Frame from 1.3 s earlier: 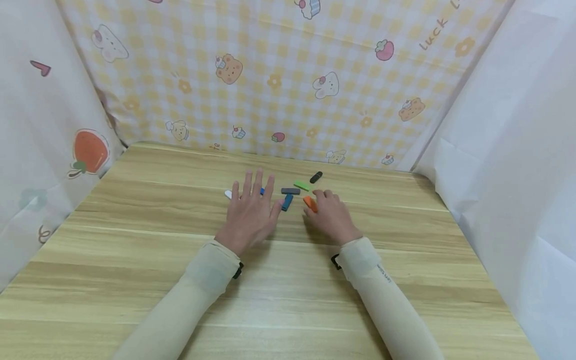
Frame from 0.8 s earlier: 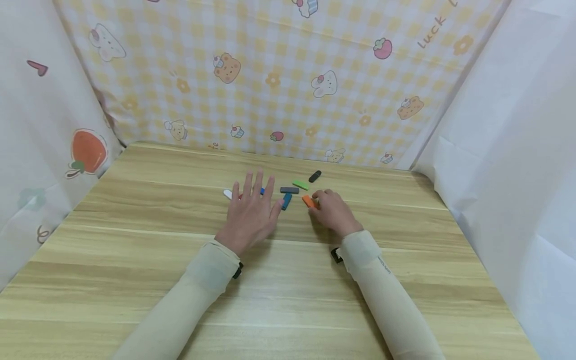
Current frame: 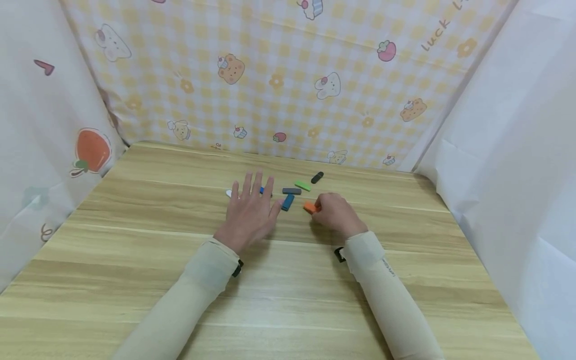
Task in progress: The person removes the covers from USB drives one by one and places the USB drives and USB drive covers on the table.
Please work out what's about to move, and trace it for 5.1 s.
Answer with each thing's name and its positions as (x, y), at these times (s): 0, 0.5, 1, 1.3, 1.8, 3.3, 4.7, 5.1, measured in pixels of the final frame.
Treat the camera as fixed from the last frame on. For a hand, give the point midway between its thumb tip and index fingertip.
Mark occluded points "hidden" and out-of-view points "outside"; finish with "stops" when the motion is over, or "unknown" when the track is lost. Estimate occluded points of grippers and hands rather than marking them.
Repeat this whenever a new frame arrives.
orange USB drive: (311, 208) (312, 197) (301, 199) (301, 199) (302, 199) (315, 203) hidden (336, 258)
orange USB cover: (306, 206) (304, 192) (290, 196) (290, 197) (289, 198) (277, 182) (298, 212) (297, 213)
left hand: (273, 188) (278, 187) (291, 196) (289, 200) (289, 201) (276, 186) (295, 214) (296, 215)
right hand: (313, 214) (311, 201) (299, 203) (301, 201) (296, 204) (312, 206) (337, 250) (337, 255)

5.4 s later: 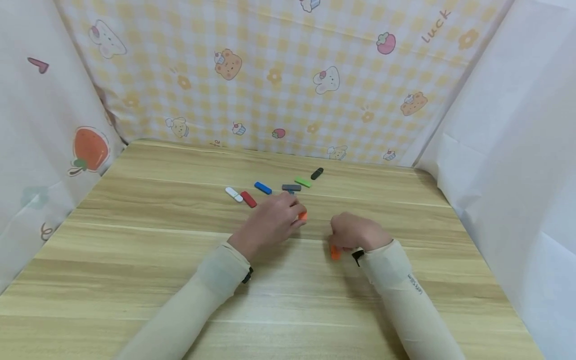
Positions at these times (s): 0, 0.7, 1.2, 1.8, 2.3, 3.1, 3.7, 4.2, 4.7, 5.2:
orange USB cover: (303, 215) (323, 240) (328, 248) stops
teal USB drive: (287, 202) (287, 202) (287, 202) (287, 202) (288, 200) (290, 198) (288, 200) (290, 219) (292, 218) (291, 208)
teal USB cover: (291, 193) (291, 193) (291, 193) (291, 193) (291, 193) (291, 193) (289, 202) (288, 210) (283, 214) (281, 208)
left hand: (302, 219) (319, 245) (323, 252) (323, 243) (293, 211) (283, 211) (285, 222) (285, 207) (278, 216) (276, 212)
right hand: (335, 245) (338, 233) (338, 233) (339, 232) (337, 230) (337, 231) (338, 231) (338, 231) (337, 231) (328, 217)

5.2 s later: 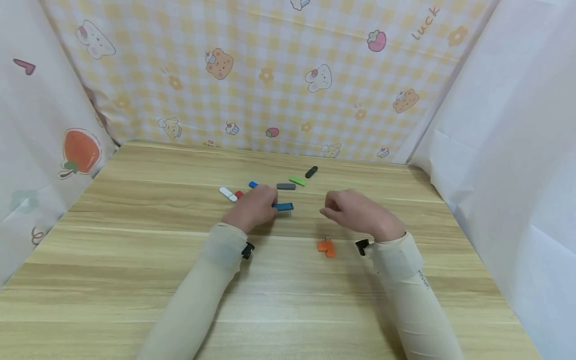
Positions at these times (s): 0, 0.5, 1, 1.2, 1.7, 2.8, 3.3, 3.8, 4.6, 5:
teal USB drive: (285, 207) (294, 188) (298, 183) (299, 184) (301, 184) (300, 184) (301, 184) (333, 173) (319, 195) hidden
teal USB cover: (275, 207) (282, 187) (286, 182) (286, 182) (287, 183) (288, 183) (287, 183) (249, 165) (268, 174) (269, 174)
left hand: (271, 211) (281, 191) (284, 184) (285, 184) (286, 185) (287, 185) (287, 186) (252, 167) (269, 178) (269, 178)
right hand: (322, 215) (298, 189) (290, 187) (291, 187) (293, 186) (295, 187) (295, 187) (328, 177) (319, 202) (310, 227)

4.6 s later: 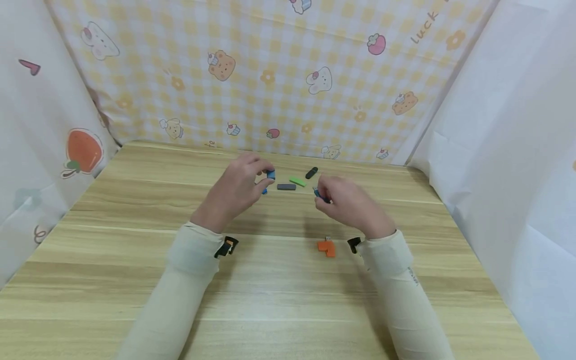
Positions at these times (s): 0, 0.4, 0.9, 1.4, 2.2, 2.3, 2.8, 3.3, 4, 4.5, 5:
teal USB drive: (320, 195) hidden hidden hidden (307, 249) stops
teal USB cover: (270, 174) (271, 174) (271, 175) (272, 176) (279, 188) (280, 192) (295, 227) (299, 239) stops
left hand: (270, 178) (271, 178) (271, 179) (271, 180) (279, 192) (280, 196) (291, 231) (296, 244) (298, 242) (275, 209) (243, 202)
right hand: (319, 202) (310, 227) (305, 242) (305, 247) (305, 246) (306, 243) (315, 232) stops

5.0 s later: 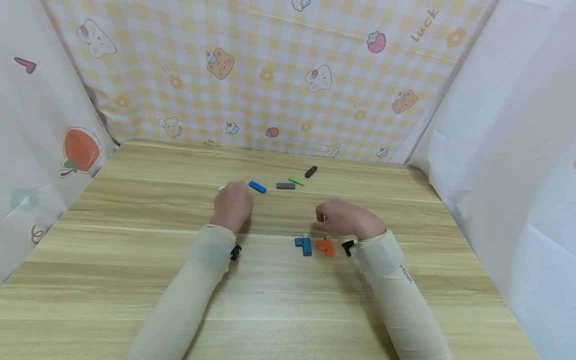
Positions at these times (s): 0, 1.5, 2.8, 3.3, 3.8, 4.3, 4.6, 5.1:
red USB drive: hidden (272, 188) (305, 187) stops
red USB cover: hidden (264, 195) (291, 187) stops
left hand: (242, 201) (259, 203) (289, 190) stops
right hand: (315, 231) (309, 212) (299, 191) stops

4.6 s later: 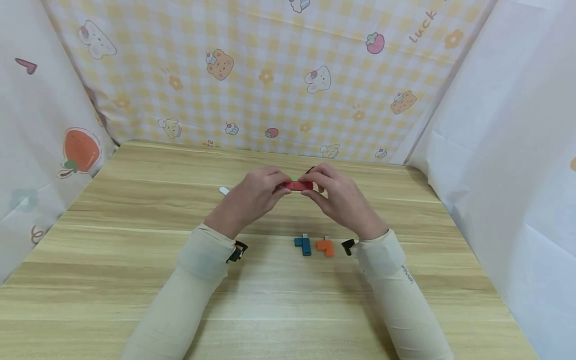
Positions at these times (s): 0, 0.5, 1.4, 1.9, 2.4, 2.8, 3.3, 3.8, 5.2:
red USB drive: (303, 186) (303, 185) (303, 185) (304, 185) (330, 171) (315, 180) (296, 205) hidden (281, 243)
red USB cover: (289, 185) (288, 185) (289, 185) (288, 185) (251, 167) (255, 169) (258, 171) (258, 172) (266, 205)
left hand: (288, 189) (287, 189) (287, 188) (288, 188) (252, 173) (256, 175) (259, 176) (258, 178) (263, 212)
right hand: (298, 190) (298, 189) (299, 190) (299, 189) (324, 175) (310, 183) (292, 211) (280, 234) (292, 225)

